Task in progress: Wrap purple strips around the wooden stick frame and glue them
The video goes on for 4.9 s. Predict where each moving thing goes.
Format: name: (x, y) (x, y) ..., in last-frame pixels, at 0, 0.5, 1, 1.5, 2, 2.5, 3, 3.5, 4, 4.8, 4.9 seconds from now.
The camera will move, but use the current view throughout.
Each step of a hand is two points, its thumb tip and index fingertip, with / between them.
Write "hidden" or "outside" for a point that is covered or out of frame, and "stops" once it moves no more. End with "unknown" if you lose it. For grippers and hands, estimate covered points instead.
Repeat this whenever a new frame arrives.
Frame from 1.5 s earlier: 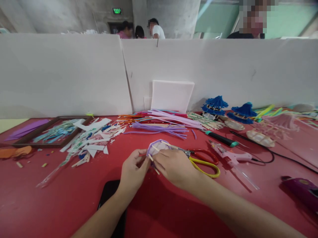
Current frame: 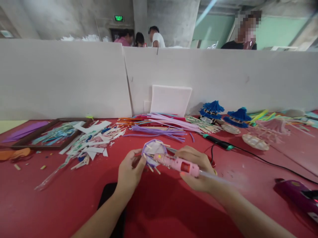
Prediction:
purple-rimmed white base with wooden sticks: (154, 153) (158, 157) (159, 158) (159, 158) (159, 157) (159, 157) (159, 157) (157, 157) (151, 149) (153, 151) (153, 151)
pink hot glue gun: (180, 165) (175, 169) (176, 169) (177, 167) (177, 167) (178, 166) (179, 164) (179, 161) (223, 157) (227, 161) (227, 161)
left hand: (147, 155)/(145, 153) (151, 160)/(151, 155) (151, 161)/(151, 155) (151, 160)/(151, 156) (151, 159)/(151, 155) (152, 159)/(151, 155) (152, 159)/(151, 155) (151, 157)/(149, 155) (143, 152)/(139, 150) (148, 154)/(145, 152) (148, 154)/(145, 152)
right hand: (183, 168)/(178, 165) (179, 171)/(176, 170) (179, 169)/(177, 170) (180, 166)/(179, 169) (183, 168)/(176, 162) (184, 167)/(180, 165) (185, 166)/(181, 165) (185, 164)/(180, 160) (228, 157)/(215, 150) (157, 157)/(156, 160) (158, 155)/(157, 160)

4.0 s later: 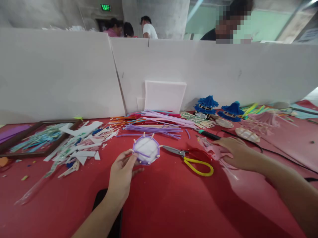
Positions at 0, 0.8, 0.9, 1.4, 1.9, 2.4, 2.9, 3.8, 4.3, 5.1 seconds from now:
purple-rimmed white base with wooden sticks: (146, 149) (148, 152) (148, 152) (149, 152) (151, 154) (155, 159) (156, 161) (152, 156) stops
pink hot glue gun: (218, 151) (224, 158) stops
left hand: (138, 154)/(133, 152) (142, 156)/(139, 153) (143, 156)/(140, 154) (144, 157)/(141, 156) (147, 161)/(143, 161) (148, 164)/(151, 157) (152, 164)/(157, 164) (147, 162)/(148, 158) (148, 161)/(148, 152) (142, 156)/(141, 161)
right hand: (223, 151)/(210, 146) (152, 158)/(152, 161) (153, 156)/(153, 161) (152, 152)/(151, 155) (149, 153)/(149, 156) (155, 158)/(154, 159) (152, 159)/(155, 161) (154, 154)/(154, 157) (153, 152)/(154, 155) (152, 152)/(153, 153)

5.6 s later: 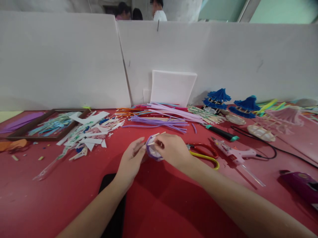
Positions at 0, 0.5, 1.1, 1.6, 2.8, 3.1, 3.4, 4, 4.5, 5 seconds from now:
purple-rimmed white base with wooden sticks: (156, 147) (156, 145) (155, 147) (153, 144) (154, 147) (156, 151) (164, 162) (168, 171) (167, 173) (166, 173)
left hand: (147, 145)/(145, 140) (152, 150)/(151, 137) (150, 147)/(148, 142) (147, 145)/(145, 138) (149, 148)/(146, 141) (151, 150)/(149, 144) (155, 155)/(149, 143) (161, 163)/(156, 153) (160, 159)/(154, 156) (159, 158)/(154, 154)
right hand: (156, 144)/(156, 146) (154, 141)/(154, 146) (152, 146)/(152, 150) (152, 147)/(152, 150) (151, 143)/(154, 147) (153, 144)/(150, 141) (159, 151)/(159, 155) (161, 158)/(163, 161) (160, 157)/(160, 161) (159, 157)/(159, 160)

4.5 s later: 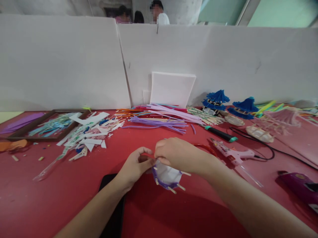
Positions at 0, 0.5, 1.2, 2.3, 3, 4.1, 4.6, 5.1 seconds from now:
purple-rimmed white base with wooden sticks: (166, 174) (166, 174) (164, 168) (158, 155) (158, 156) (159, 157) (159, 157) (157, 154)
left hand: (159, 159)/(153, 157) (159, 159)/(154, 154) (150, 148)/(149, 148) (151, 149)/(153, 143) (151, 149)/(154, 143) (152, 150)/(155, 145) (153, 151)/(156, 145) (150, 149)/(151, 144)
right hand: (160, 157)/(159, 161) (159, 157)/(158, 161) (163, 149)/(160, 152) (161, 142)/(161, 146) (157, 143)/(160, 145) (153, 149)/(160, 144) (152, 154)/(158, 144) (161, 140)/(161, 136)

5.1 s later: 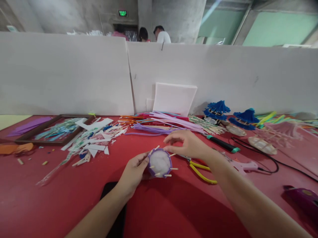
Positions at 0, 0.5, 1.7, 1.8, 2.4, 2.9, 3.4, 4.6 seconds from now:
purple-rimmed white base with wooden sticks: (160, 163) (161, 164) (156, 155) (156, 155) (162, 166) (162, 171) stops
left hand: (153, 157)/(154, 152) (154, 157)/(154, 153) (150, 154)/(150, 146) (150, 154)/(150, 146) (153, 159)/(154, 154) (150, 158)/(151, 154) (146, 156)/(147, 160) (149, 164)/(150, 160)
right hand: (164, 149)/(164, 145) (174, 134)/(172, 138) (152, 161)/(153, 163) (152, 162)/(153, 164) (164, 141)/(162, 142) (152, 156)/(154, 158) (149, 160)/(151, 163) (152, 167)/(146, 170)

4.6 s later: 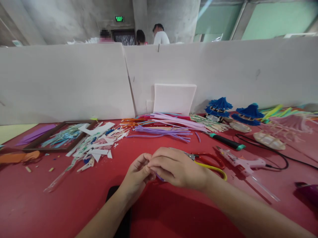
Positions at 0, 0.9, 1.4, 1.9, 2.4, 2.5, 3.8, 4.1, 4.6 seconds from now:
left hand: (152, 166)/(152, 161) (151, 171)/(153, 179) (149, 178)/(151, 178) (152, 162)/(154, 162) (151, 160)/(152, 162) (150, 160)/(152, 162) (151, 159)/(150, 162) (145, 153)/(145, 160) (116, 138)/(116, 153)
right hand: (154, 169)/(148, 172) (153, 173)/(150, 175) (153, 172)/(149, 176) (153, 159)/(151, 162) (154, 160)/(147, 161) (154, 160)/(146, 162) (154, 160)/(146, 159) (156, 157)/(149, 162) (167, 141)/(167, 149)

